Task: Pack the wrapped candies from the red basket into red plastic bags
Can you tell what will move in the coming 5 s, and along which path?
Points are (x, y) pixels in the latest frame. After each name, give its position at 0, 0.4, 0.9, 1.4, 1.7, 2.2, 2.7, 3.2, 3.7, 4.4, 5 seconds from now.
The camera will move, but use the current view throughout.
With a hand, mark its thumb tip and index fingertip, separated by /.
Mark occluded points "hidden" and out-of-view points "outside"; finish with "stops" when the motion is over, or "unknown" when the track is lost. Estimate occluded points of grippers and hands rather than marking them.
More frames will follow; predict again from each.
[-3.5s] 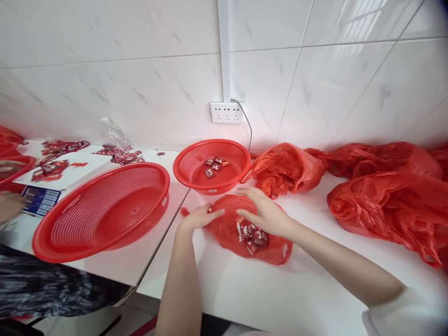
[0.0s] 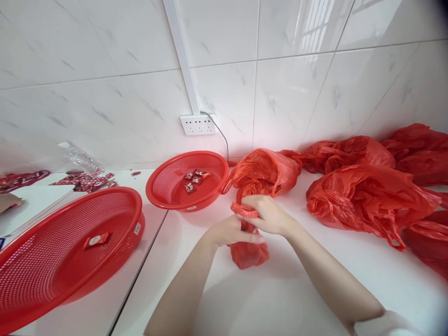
red plastic bag: (249, 243) (239, 235) (238, 214) (245, 231) (243, 232) (243, 235) (234, 238) (235, 236) (235, 230) (235, 231) (238, 240)
left hand: (262, 238)/(257, 231) (240, 200)/(252, 215) (236, 195)/(243, 189) (246, 221)/(250, 210) (236, 218)/(237, 219) (238, 224)/(235, 220) (240, 207)/(240, 194) (244, 214)/(248, 204) (237, 212)/(241, 214) (240, 209)/(247, 206) (244, 226)/(252, 221)
right hand: (242, 212)/(251, 218) (253, 208)/(247, 211) (257, 219)/(264, 230) (250, 222)/(239, 183) (244, 219)/(231, 193) (243, 222)/(244, 219) (245, 214)/(239, 209) (249, 214)/(249, 214) (249, 209)/(244, 207) (249, 208)/(253, 209) (252, 214)/(250, 213)

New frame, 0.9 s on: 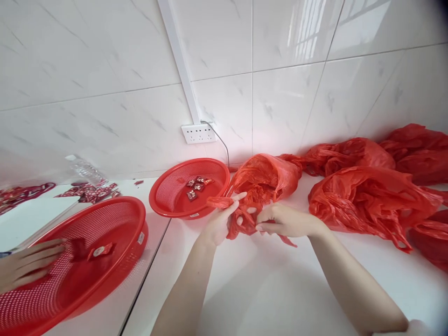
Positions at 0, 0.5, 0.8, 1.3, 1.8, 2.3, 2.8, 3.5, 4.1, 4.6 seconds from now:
red plastic bag: (242, 220) (249, 238) (247, 238) (247, 241) (238, 245) (239, 243) (239, 237) (239, 238) (242, 247) (237, 239)
left hand: (239, 202)/(245, 195) (249, 227)/(253, 216) (240, 224)/(240, 225) (242, 231)/(238, 227) (243, 213)/(242, 201) (247, 220)/(251, 210) (240, 219)/(244, 221) (243, 216)/(249, 212) (247, 232)/(256, 227) (236, 224)/(242, 223)
right hand: (260, 225)/(268, 236) (254, 228)/(240, 189) (248, 225)/(233, 200) (247, 228)/(247, 225) (248, 220)/(242, 216) (252, 220)/(252, 220) (252, 215)/(247, 213) (252, 215)/(256, 215) (255, 221)/(253, 219) (277, 210)/(268, 192)

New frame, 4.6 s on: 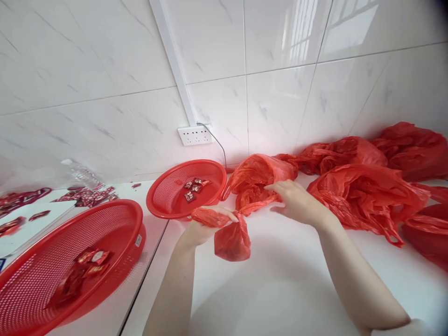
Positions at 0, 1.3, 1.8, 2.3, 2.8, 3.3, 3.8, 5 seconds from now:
red plastic bag: (232, 238) (256, 236) outside outside hidden hidden hidden hidden
red plastic bag: hidden (250, 197) (250, 197) (250, 197) (244, 201) (242, 210) (237, 199) (249, 230)
left hand: (231, 223)/(237, 222) (225, 209)/(228, 205) (230, 205)/(229, 205) (227, 208)/(227, 209) (223, 209)/(225, 206) (224, 204)/(226, 212) (219, 195)/(227, 206) (235, 234)/(244, 235)
right hand: (272, 209)/(263, 191) (265, 237)/(250, 230) outside outside (255, 195)/(248, 187) (263, 182)/(257, 182) (239, 213)/(247, 206) (246, 206)/(249, 208)

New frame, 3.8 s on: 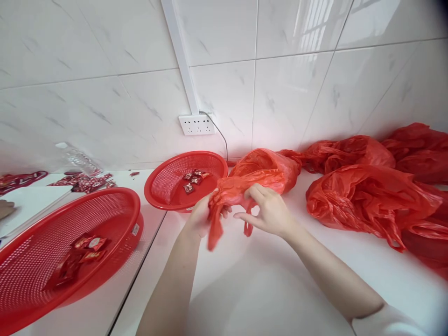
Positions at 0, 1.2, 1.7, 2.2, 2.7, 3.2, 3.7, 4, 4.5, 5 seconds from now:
red perforated plastic basket: (186, 180) (186, 180) (186, 180) (186, 180) (186, 180) (186, 180) (186, 180) (186, 180) (190, 174) (205, 166)
red plastic bag: (238, 194) (248, 226) (230, 221) (236, 217) (240, 239) (241, 229) (240, 233) (234, 234) (236, 238) (236, 238)
bunch of wrapped candies: (194, 179) (194, 179) (194, 179) (194, 179) (194, 179) (194, 179) (194, 179) (194, 179) (197, 164) (225, 196)
left hand: (219, 189)/(227, 200) (234, 229)/(243, 230) unknown
right hand: (240, 209)/(248, 202) (247, 202)/(250, 203) (243, 238)/(237, 236) (281, 218)/(278, 216) unknown

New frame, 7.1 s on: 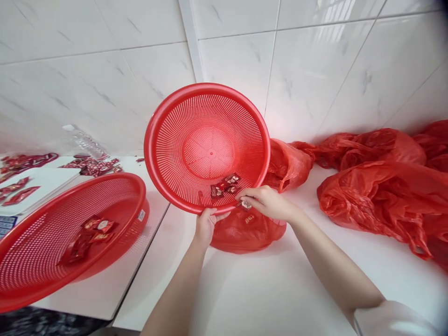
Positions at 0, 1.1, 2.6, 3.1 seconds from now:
red perforated plastic basket: (207, 149) (209, 149) (179, 143) (183, 144)
bunch of wrapped candies: (227, 188) (234, 186) (237, 215) (231, 227)
left hand: (217, 207)/(217, 194) (220, 209)/(220, 195) (202, 204)/(204, 197) (202, 204)/(204, 198)
right hand: (244, 199)/(235, 201) (241, 197)/(234, 187) (239, 209)/(236, 203) (244, 198)/(240, 194)

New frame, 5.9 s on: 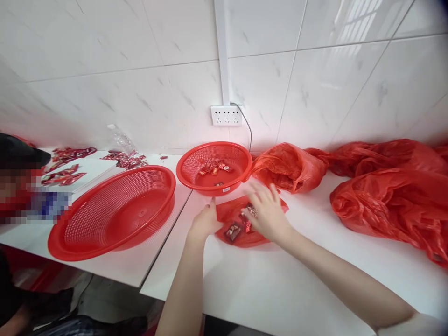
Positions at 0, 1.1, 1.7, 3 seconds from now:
red plastic bag: (245, 222) (245, 212) (247, 215) (264, 187)
bunch of wrapped candies: (240, 225) (243, 216) (250, 210) hidden
right hand: (244, 210)/(242, 196) (263, 190)/(265, 192) (284, 195)/(278, 196) (282, 190)/(278, 184)

